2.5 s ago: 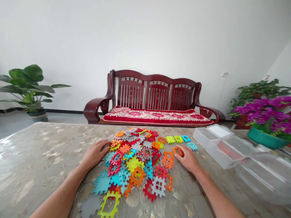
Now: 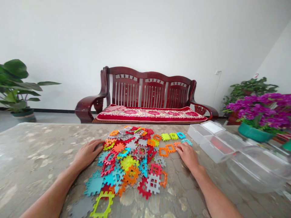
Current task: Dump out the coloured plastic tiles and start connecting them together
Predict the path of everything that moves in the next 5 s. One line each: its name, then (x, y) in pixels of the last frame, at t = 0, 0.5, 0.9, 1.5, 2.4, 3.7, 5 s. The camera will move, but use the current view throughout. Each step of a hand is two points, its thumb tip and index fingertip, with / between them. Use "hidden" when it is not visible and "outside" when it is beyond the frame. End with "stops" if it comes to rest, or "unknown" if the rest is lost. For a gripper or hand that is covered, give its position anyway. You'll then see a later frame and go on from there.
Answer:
orange window tile: (164, 152) (164, 152) (164, 152) (162, 150) (178, 147) stops
orange cut-out tile: (157, 137) (157, 137) (157, 137) (157, 137) (157, 137) (157, 137) (168, 137)
right hand: (178, 148)/(176, 148) (173, 152)/(170, 151) (177, 149)/(175, 146) (163, 155)/(159, 148) (174, 146)/(171, 144) (165, 154)/(163, 155) (173, 134)/(169, 135)

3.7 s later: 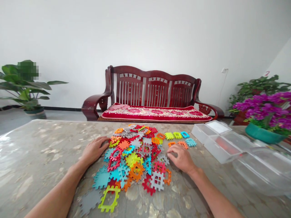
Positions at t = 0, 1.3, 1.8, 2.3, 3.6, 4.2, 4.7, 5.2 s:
orange arch-frame tile: (167, 176) (167, 176) (167, 176) (167, 176) (168, 177) (175, 167) (168, 157) (170, 157)
orange cut-out tile: (161, 136) (172, 136) (183, 145) stops
right hand: (169, 153)/(167, 154) (177, 133)/(173, 134) (188, 139)/(184, 138) (188, 152)/(181, 142) (170, 171)/(171, 171) (180, 161)/(175, 161) (174, 159)/(169, 155) (175, 163)/(165, 154)

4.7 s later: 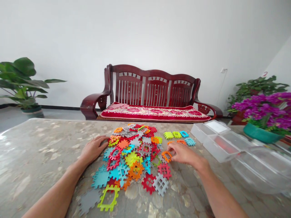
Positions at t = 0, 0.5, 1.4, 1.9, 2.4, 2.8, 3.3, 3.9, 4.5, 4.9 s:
orange arch-frame tile: (167, 156) (170, 156) (172, 144) (171, 143) (172, 144) (172, 145) (173, 146) hidden hidden hidden
orange lattice tile: (155, 140) (155, 140) (155, 140) (155, 140) (156, 140) (155, 138) (170, 137) (173, 144) stops
right hand: (174, 158)/(168, 154) (174, 162)/(165, 153) (173, 146)/(172, 143) (170, 144)/(165, 138) (161, 139)/(157, 139) (157, 142)/(153, 139) (174, 135)/(170, 133) (175, 145)/(171, 138) (177, 148)/(171, 138) (175, 148)/(168, 139)

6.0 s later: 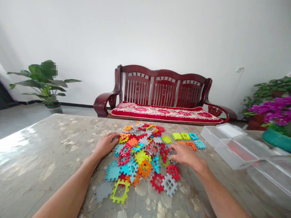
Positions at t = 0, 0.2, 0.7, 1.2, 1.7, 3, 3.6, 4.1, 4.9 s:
grey cut-out tile: (155, 148) (155, 148) (155, 148) (155, 148) (155, 150) (164, 144) (163, 141) (161, 139) (161, 139)
orange square tile: (145, 168) (145, 168) (145, 168) (145, 168) (145, 168) (145, 168) (145, 168) (145, 165) (162, 149)
lime open-frame tile: (142, 157) (142, 157) (142, 157) (142, 157) (142, 157) (142, 157) (142, 157) (142, 157) (158, 146)
right hand: (172, 156)/(169, 150) (170, 151)/(167, 149) (163, 147)/(164, 145) (162, 146)/(160, 144) (155, 157)/(152, 148) (163, 146)/(160, 140) (156, 151)/(152, 146) (146, 167)/(143, 156) (163, 148)/(161, 146)

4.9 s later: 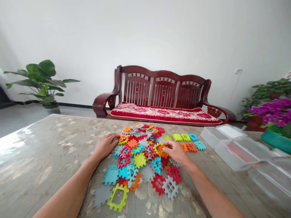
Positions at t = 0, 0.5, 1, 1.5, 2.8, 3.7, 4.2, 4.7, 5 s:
orange square tile: (163, 151) (166, 154) (169, 158) stops
lime open-frame tile: (158, 148) (158, 151) (156, 155) stops
lime solid tile: (167, 138) (167, 138) (167, 138) (167, 138) (167, 138) (168, 138) (164, 139) (164, 138) (182, 133)
right hand: (163, 149)/(161, 147) (161, 150)/(160, 149) (167, 143)/(164, 138) (180, 142)/(175, 132) (174, 140)/(170, 135) (173, 140)/(166, 137) (170, 144)/(164, 136) (167, 143)/(163, 133) (185, 136)/(180, 128)

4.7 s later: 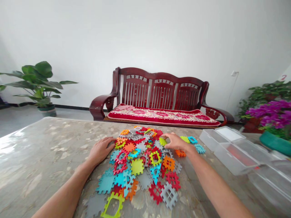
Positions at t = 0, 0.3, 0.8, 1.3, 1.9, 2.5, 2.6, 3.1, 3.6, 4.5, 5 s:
lime solid tile: (163, 141) (181, 136) (184, 139) stops
red cut-out tile: hidden hidden hidden hidden hidden hidden hidden hidden (159, 153) (185, 138) (185, 143)
right hand: (166, 147)/(161, 136) (184, 139)/(179, 130) (187, 142)/(182, 133) (162, 145)/(159, 139) (166, 153)/(156, 150) (164, 159)/(153, 148) (163, 159)/(153, 148) (163, 160)/(153, 147) (162, 158)/(154, 148) (185, 142)/(182, 133) (186, 148)/(181, 140)

